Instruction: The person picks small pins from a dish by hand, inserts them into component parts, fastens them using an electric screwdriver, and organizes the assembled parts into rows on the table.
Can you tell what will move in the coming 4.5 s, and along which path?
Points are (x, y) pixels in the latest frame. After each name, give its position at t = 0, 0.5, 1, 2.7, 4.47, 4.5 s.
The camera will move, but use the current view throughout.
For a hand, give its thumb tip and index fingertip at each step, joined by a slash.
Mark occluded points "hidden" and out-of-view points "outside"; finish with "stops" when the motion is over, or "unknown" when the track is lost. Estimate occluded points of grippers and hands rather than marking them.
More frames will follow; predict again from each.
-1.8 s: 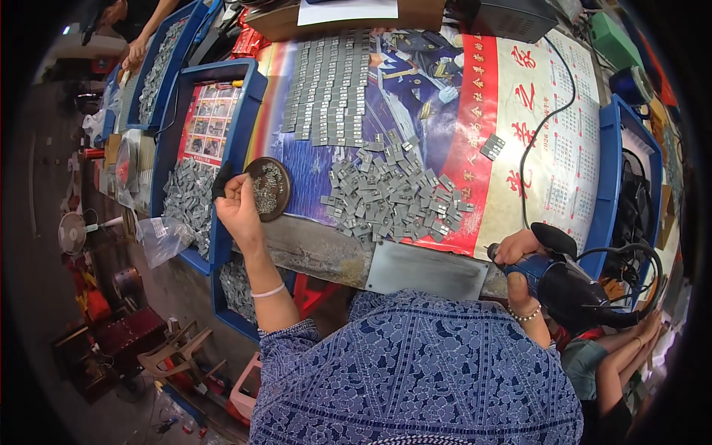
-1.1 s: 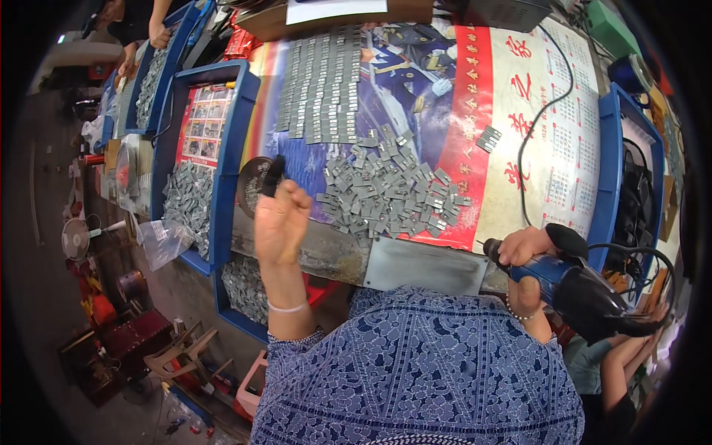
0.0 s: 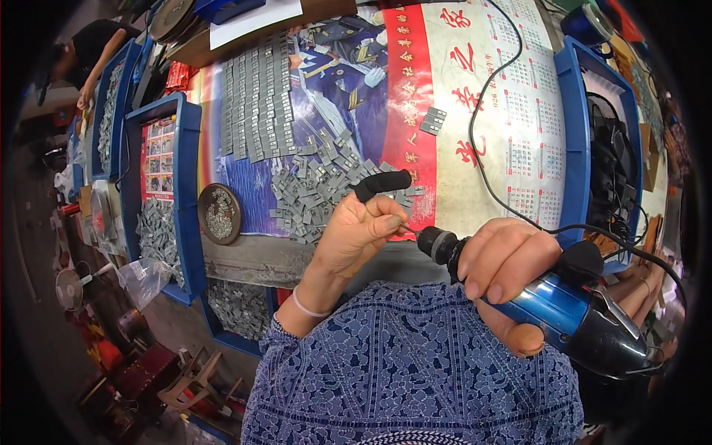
blue and black electric screwdriver: (556, 309) (553, 304) (552, 299) (540, 248) (518, 225) (525, 226)
small grey component part: (429, 128) (429, 128) (429, 128) (444, 182) hidden hidden
tiny metal pin: (403, 227) (408, 224) (409, 221) (453, 170) hidden hidden
left hand: (394, 222)/(400, 182) (402, 219)/(408, 184) (396, 206)/(410, 186) (427, 193)/(447, 162) (435, 193)/(449, 167) (437, 193)/(448, 172)
right hand: (526, 376)/(510, 295) (523, 371)/(509, 288) (518, 364)/(502, 284) (489, 259)/(499, 218) (463, 230)/(483, 191) (467, 224)/(484, 193)

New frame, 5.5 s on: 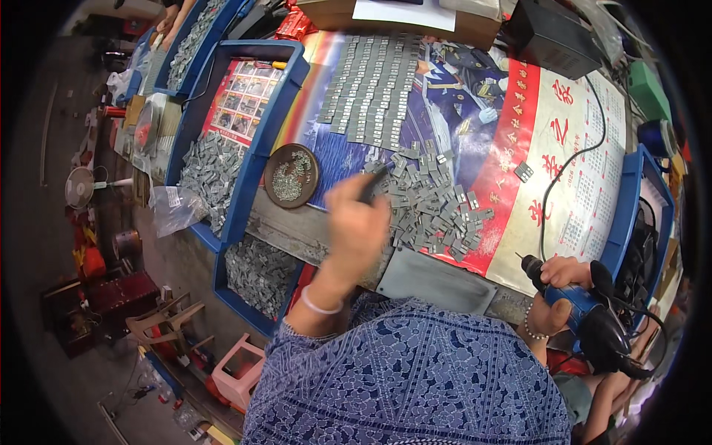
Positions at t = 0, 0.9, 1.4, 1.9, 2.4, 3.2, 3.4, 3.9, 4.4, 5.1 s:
blue and black electric screwdriver: (578, 309) (563, 314) (568, 320) (584, 369) (573, 367) (564, 361) (577, 355) (599, 347) (604, 330) (590, 318)
small grey component part: (522, 175) (522, 175) (522, 175) (522, 175) (522, 175) (522, 175) (522, 175) (522, 175) (528, 182) (504, 229)
tiny metal pin: hidden hidden hidden hidden (474, 259) (480, 254) (484, 255) (547, 261) (560, 252) (556, 241)
left hand: (388, 202)/(380, 183) (286, 170)/(279, 173) (300, 182)/(299, 168) (446, 238)/(458, 212) (473, 247)/(482, 226) (478, 249)/(489, 229) (482, 250)/(495, 230) (503, 188)/(514, 157) (516, 187)/(535, 157) (493, 233)/(517, 210)
right hand: (562, 306)/(565, 281) (530, 304)/(536, 282) (530, 311)/(537, 287) (541, 405)/(559, 342) (532, 409)/(551, 351) (512, 388)/(539, 340) (530, 389)/(550, 331) (576, 373)/(580, 322) (588, 343)/(582, 305) (551, 323)/(572, 284)

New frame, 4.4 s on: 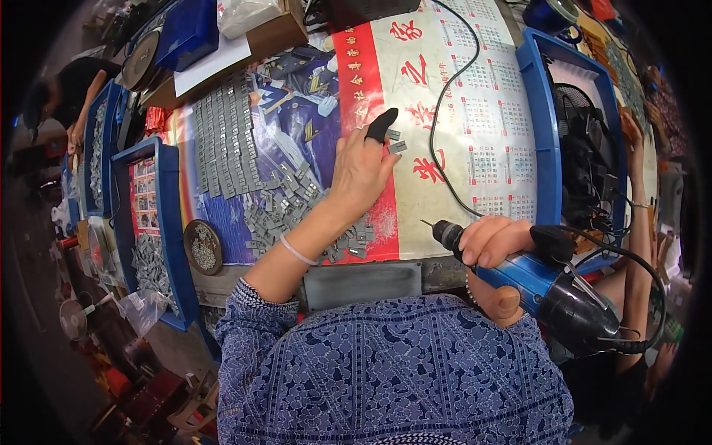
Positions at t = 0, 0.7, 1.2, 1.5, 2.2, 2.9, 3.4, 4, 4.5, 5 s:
blue and black electric screwdriver: (536, 285) (502, 280) (472, 259) (456, 253) (439, 254) (466, 243) (489, 271) (469, 281) (463, 299) (468, 287)
small grey component part: (397, 147) (392, 207) (394, 208) (394, 210) hidden hidden hidden hidden hidden hidden
tiny metal pin: (423, 220) (410, 211) (379, 201) (372, 198) hidden hidden hidden hidden hidden hidden
left hand: (393, 157)/(393, 117) (389, 213)/(399, 180) (381, 217)/(395, 185) (388, 217)/(400, 185) (389, 219)/(399, 181) (387, 218)/(399, 187) (391, 211)/(389, 211) (211, 249)/(203, 247) (207, 233)/(204, 240) (204, 233)/(201, 240)
right hand: (506, 316)/(495, 262) (445, 304)/(452, 251) (437, 276)/(443, 229) (407, 281)/(432, 202) (394, 271)/(405, 216) (405, 249)/(417, 216) (445, 273)/(467, 216) (430, 288)/(450, 226) (414, 298)/(439, 227) (411, 291)/(440, 216)

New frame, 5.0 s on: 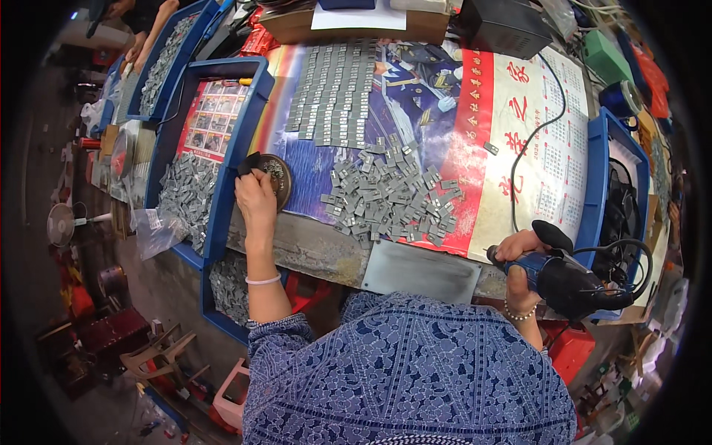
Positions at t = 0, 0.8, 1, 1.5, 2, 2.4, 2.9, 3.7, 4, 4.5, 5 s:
blue and black electric screwdriver: (551, 276) (545, 269) (555, 273) (564, 328) (553, 325) (554, 319) (560, 312) (567, 298) (568, 298) (581, 301) (587, 300)
tiny metal pin: hidden hidden hidden hidden (463, 234) (464, 233) (467, 236) (467, 237) (468, 238) (506, 223) (516, 232)
left hand: (267, 174)/(260, 179) (262, 174)/(253, 162) (327, 185)/(320, 163) (449, 218)/(454, 198) (461, 222)/(467, 208) (461, 222)/(468, 211) (465, 226)/(471, 213) (463, 226)/(469, 210) (464, 226)/(470, 215) (472, 208)/(476, 196) (486, 156)/(497, 133)
right hand: (510, 271)/(537, 218) (503, 262)/(522, 220) (515, 267)/(534, 217) (521, 364)/(534, 305) (503, 348)/(519, 297) (505, 341)/(521, 292) (514, 340)/(527, 287) (540, 336)/(533, 278) (529, 332)/(538, 278) (558, 330)/(551, 281) (571, 322)/(564, 279)

